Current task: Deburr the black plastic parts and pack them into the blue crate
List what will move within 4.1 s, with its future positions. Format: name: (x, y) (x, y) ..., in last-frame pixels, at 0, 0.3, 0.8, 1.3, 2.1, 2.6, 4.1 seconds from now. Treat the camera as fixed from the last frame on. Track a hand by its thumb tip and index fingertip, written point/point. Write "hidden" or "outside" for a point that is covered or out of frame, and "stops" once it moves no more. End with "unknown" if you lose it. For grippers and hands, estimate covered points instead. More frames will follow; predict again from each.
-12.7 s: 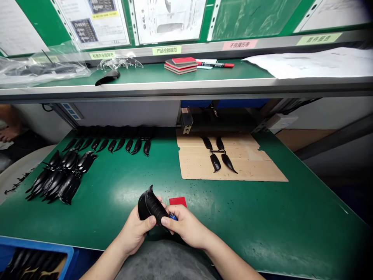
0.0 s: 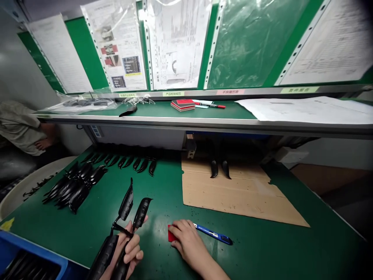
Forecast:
red square sanding pad: (173, 233) (159, 232) (151, 227) (151, 232) (159, 230) (167, 216) (167, 216)
cluster of black molded plastic parts: (122, 229) (123, 235) (126, 235) (133, 226) (136, 233) (133, 251) (145, 219)
left hand: (133, 225)/(142, 217) (135, 231)/(128, 259) (133, 237)/(139, 243) (138, 225)/(141, 237) (145, 228)/(148, 243) (141, 228)/(146, 217) (138, 211)/(137, 224)
right hand: (174, 246)/(169, 232) (153, 243)/(151, 223) (145, 244)/(137, 226) (152, 237)/(144, 221) (165, 226)/(154, 220) (173, 218)/(167, 210) (155, 227)/(157, 221)

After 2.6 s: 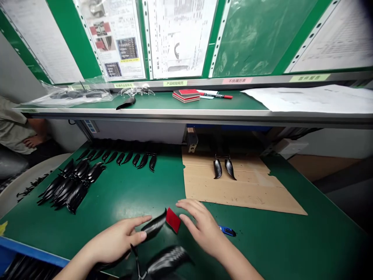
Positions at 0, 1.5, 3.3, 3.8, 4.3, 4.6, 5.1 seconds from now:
blue utility knife: (224, 230) (224, 230) (224, 230) (224, 230) (224, 230) (224, 230) (209, 222)
cluster of black molded plastic parts: (140, 253) (149, 217) hidden hidden (158, 224) (156, 236) (162, 246)
left hand: (147, 229)/(151, 216) (142, 210)/(142, 222) (139, 206)/(141, 213) (36, 150)/(49, 148) (158, 218)/(159, 216) (156, 226)/(166, 236) (164, 230)/(172, 248)
right hand: (180, 216)/(173, 208) (160, 224)/(162, 218) unknown

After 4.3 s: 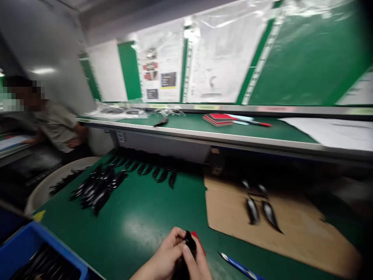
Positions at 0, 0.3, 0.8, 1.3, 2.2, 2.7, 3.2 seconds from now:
blue utility knife: (240, 268) (240, 268) (242, 267) (235, 269) (226, 275) (222, 278) (226, 276)
cluster of black molded plastic parts: (186, 250) (184, 265) (194, 279) outside outside (187, 276) outside
left hand: (189, 244)/(188, 241) (184, 253)/(195, 269) (196, 260)/outside outside outside (189, 272)/outside outside/(191, 278)
right hand: (187, 242)/(186, 234) (198, 254)/(192, 245) (244, 264)/(240, 259) outside/(209, 267) outside outside/(196, 275) outside

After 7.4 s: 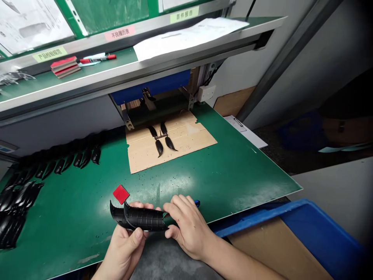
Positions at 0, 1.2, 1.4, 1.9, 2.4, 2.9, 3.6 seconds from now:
blue utility knife: (189, 205) hidden hidden (170, 216) (164, 211) (170, 211) (186, 192)
cluster of black molded plastic parts: (140, 218) (139, 214) (139, 214) (140, 206) (138, 199) (140, 203) (145, 212)
left hand: (140, 225)/(139, 206) (136, 222)/(134, 202) (135, 223)/(133, 203) (139, 211)/(139, 194) (136, 201)/(144, 190) (141, 206)/(143, 192) (150, 220)/(149, 202)
right hand: (170, 238)/(164, 214) (171, 224)/(159, 212) (168, 222)/(164, 218) (159, 220)/(161, 211) (151, 216)/(156, 210) (158, 208)/(161, 209) (159, 216)/(169, 209)

